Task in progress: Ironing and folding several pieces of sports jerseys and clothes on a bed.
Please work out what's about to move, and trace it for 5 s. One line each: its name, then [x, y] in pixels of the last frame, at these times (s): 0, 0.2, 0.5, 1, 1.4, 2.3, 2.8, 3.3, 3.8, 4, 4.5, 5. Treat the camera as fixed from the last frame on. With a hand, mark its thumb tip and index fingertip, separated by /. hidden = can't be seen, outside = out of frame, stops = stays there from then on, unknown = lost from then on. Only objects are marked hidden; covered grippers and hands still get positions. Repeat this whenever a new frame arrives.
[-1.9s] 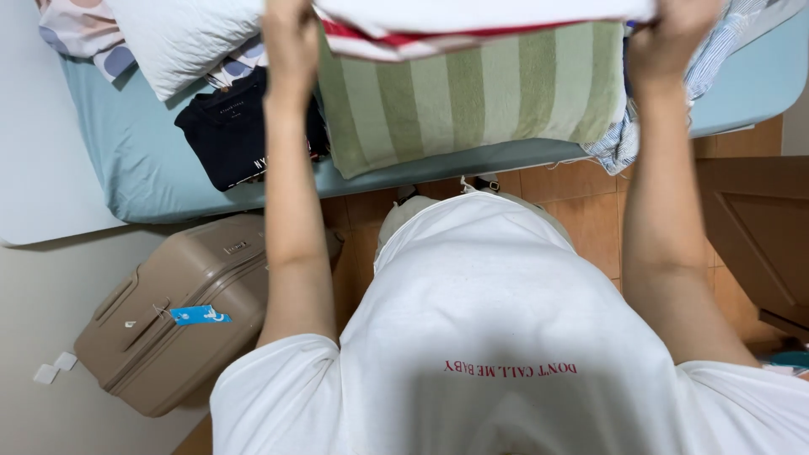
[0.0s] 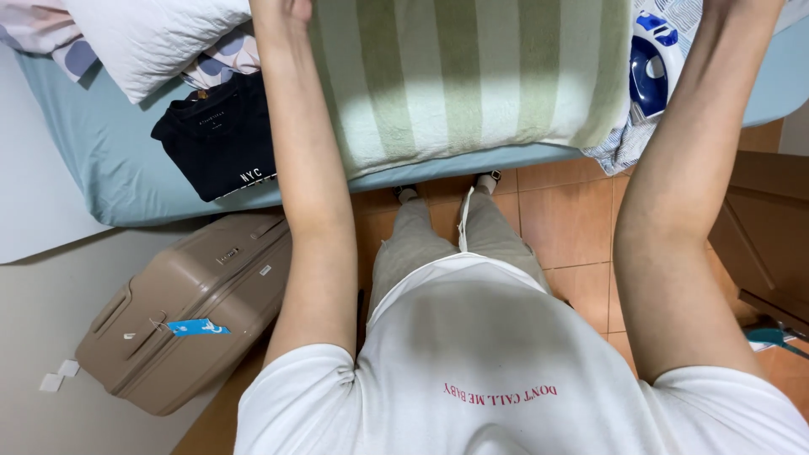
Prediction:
white Pilipinas basketball jersey: hidden [472, 28] [454, 60] [434, 68] [419, 75] [419, 75] [419, 75] [419, 75] [419, 75] [419, 75] [419, 75] [429, 71]
blue and white steam iron: [654, 66] [654, 66] [654, 66] [654, 66] [654, 66] [650, 63] [601, 98] [457, 44] [501, 112] [510, 60] [517, 113] [441, 118]
left hand: outside [321, 18]/[300, 10] [357, 109]/[310, 94] [348, 126]/[285, 109] [352, 126]/[296, 108] [575, 151]/[593, 89] [478, 99]/[456, 69] [425, 87]/[408, 56] [423, 91]/[408, 59] [424, 90]/[408, 58] [426, 95]/[410, 62] [346, 131]/[316, 144]

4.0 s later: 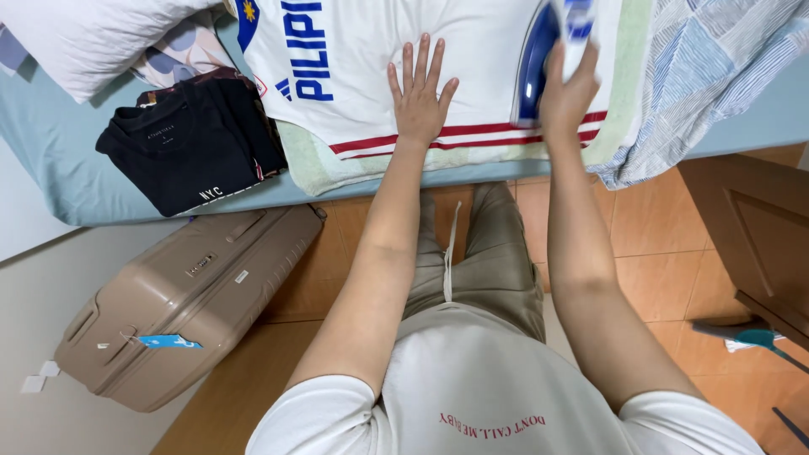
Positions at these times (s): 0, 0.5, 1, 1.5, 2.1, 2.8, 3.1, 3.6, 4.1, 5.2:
white Pilipinas basketball jersey: [442, 61] [442, 61] [460, 54] [454, 50] [469, 32] [464, 27] [466, 27] [484, 41] stops
blue and white steam iron: [559, 53] [566, 132] [455, 175] [392, 66] [295, 114] [234, 194] [231, 164] [341, 142] [459, 162] [735, 63]
left hand: [456, 80]/[440, 42] [458, 87]/[442, 47] [362, 121]/[327, 134] [350, 124]/[345, 118] [343, 128]/[337, 119] [265, 123]/[267, 110] [267, 120]/[267, 111] [320, 117]/[292, 122] [408, 103]/[381, 70] [532, 82]/[518, 42]
right hand: [561, 46]/[572, 37] [559, 116]/[581, 105] [477, 130]/[495, 108] outside [361, 58]/[372, 36] [346, 146]/[346, 113] [303, 130]/[318, 98] [408, 79]/[426, 66] [498, 127]/[528, 103] [623, 64]/[652, 47]

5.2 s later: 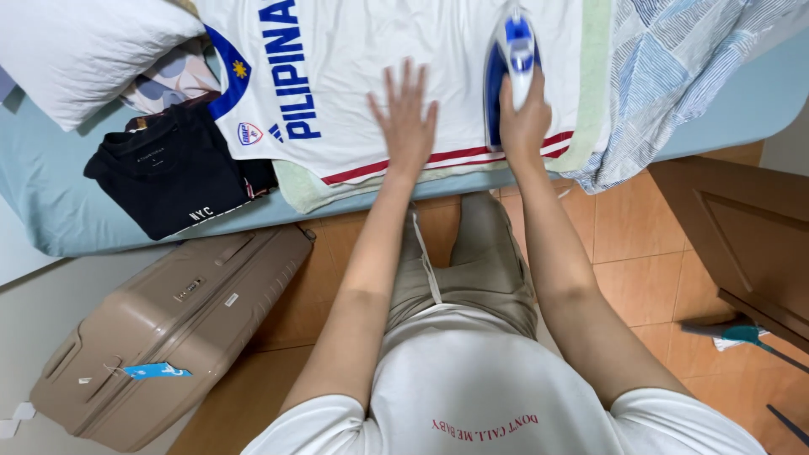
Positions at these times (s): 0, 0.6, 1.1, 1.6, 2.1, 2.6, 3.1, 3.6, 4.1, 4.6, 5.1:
blue and white steam iron: [513, 73] [590, 89] [481, 111] [418, 50] [378, 88] [460, 127] [425, 54] [489, 78] [525, 102] [572, 47] [645, 82]
left hand: [432, 98]/[411, 62] [493, 79]/[483, 44] [396, 128]/[364, 108] [371, 122]/[356, 94] [338, 123]/[316, 105] [370, 125]/[328, 105] [374, 121]/[336, 93] [430, 112]/[395, 74] [434, 112]/[395, 73] [444, 115]/[402, 81] [559, 168]/[573, 152]
right hand: [509, 77]/[534, 61] [600, 93]/[626, 79] [483, 134]/[494, 103] [397, 76]/[414, 50] [361, 127]/[370, 95] [431, 158]/[448, 133] [397, 50]/[420, 34] [477, 88]/[500, 73] [528, 112]/[557, 97] [606, 49]/[634, 33] [693, 93]/[712, 79]

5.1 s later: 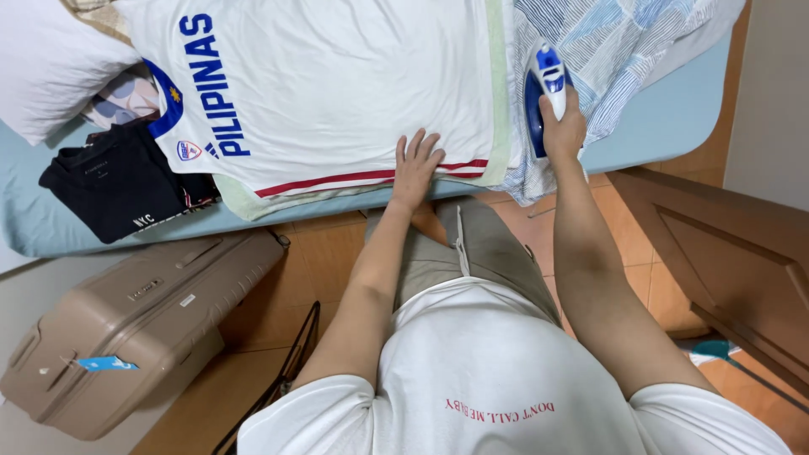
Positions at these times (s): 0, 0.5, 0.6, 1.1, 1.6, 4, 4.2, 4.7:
white Pilipinas basketball jersey: [335, 82] [325, 56] [319, 64] [302, 83] [291, 96] [286, 19] [312, 61] [340, 79]
blue and white steam iron: [546, 96] [529, 100] stops
left hand: [430, 169]/[440, 153] [422, 142]/[423, 123] [401, 148]/[389, 125] [296, 188]/[297, 175] [291, 179]/[282, 153] [36, 121]/[28, 107] [171, 160]/[175, 149] [231, 163]/[219, 155]
right hand: [545, 98]/[564, 85] [422, 140]/[417, 115] [403, 132]/[402, 121] [340, 171]/[342, 146] [363, 90]/[374, 78] [429, 40]/[378, 14] [410, 107]/[388, 98] [396, 150]/[382, 139]

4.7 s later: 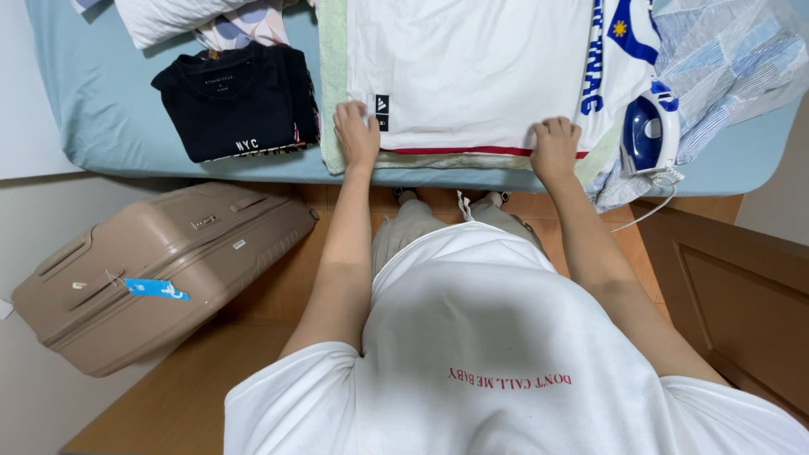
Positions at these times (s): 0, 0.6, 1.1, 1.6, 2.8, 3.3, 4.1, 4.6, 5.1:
white Pilipinas basketball jersey: [487, 66] [494, 79] [488, 67] [488, 67] [488, 67] [488, 67] [501, 62] [507, 71] [497, 88]
blue and white steam iron: [651, 129] [651, 129] [651, 129] [699, 112] [464, 15] [424, 120] [386, 109] [384, 56] [448, 33]
left hand: [371, 118]/[362, 107] [373, 110]/[361, 101] [502, 110]/[486, 69] [662, 140]/[676, 104] [420, 86]/[412, 55] [406, 78]/[400, 53] [347, 79]/[343, 79] [344, 80]/[340, 81] [338, 83]/[328, 81]
right hand: [544, 145]/[534, 131] [493, 155]/[487, 118] [543, 147]/[546, 124] [656, 143]/[687, 120] [462, 15]/[470, 11] [429, 136]/[440, 123] [389, 127]/[398, 112] [382, 77]/[399, 58] [444, 22]/[459, 18]

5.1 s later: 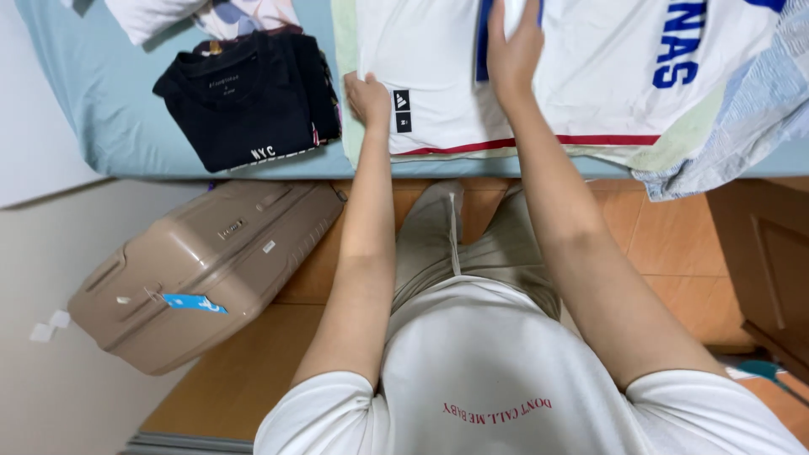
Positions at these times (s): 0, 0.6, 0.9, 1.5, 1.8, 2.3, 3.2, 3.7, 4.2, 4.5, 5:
white Pilipinas basketball jersey: [550, 63] [518, 65] [518, 65] [518, 65] [518, 65] [518, 65] [599, 49] [631, 119] [535, 55] [498, 31] [494, 42]
blue and white steam iron: [504, 25] [553, 113] [571, 36] [643, 97] [665, 55] [773, 125] [719, 114] stops
left hand: [369, 76]/[358, 74] [491, 59]/[457, 20] [508, 80]/[458, 18] [517, 90]/[483, 32] [595, 117]/[597, 74] [630, 177]/[674, 130] [633, 158]/[687, 133] [478, 204]/[483, 192] unknown
right hand: [497, 7]/outside [544, 131]/[566, 115] [582, 3]/[594, 6] [640, 106]/[661, 95] [683, 29]/[699, 22] [783, 128]/[779, 123] outside outside unknown

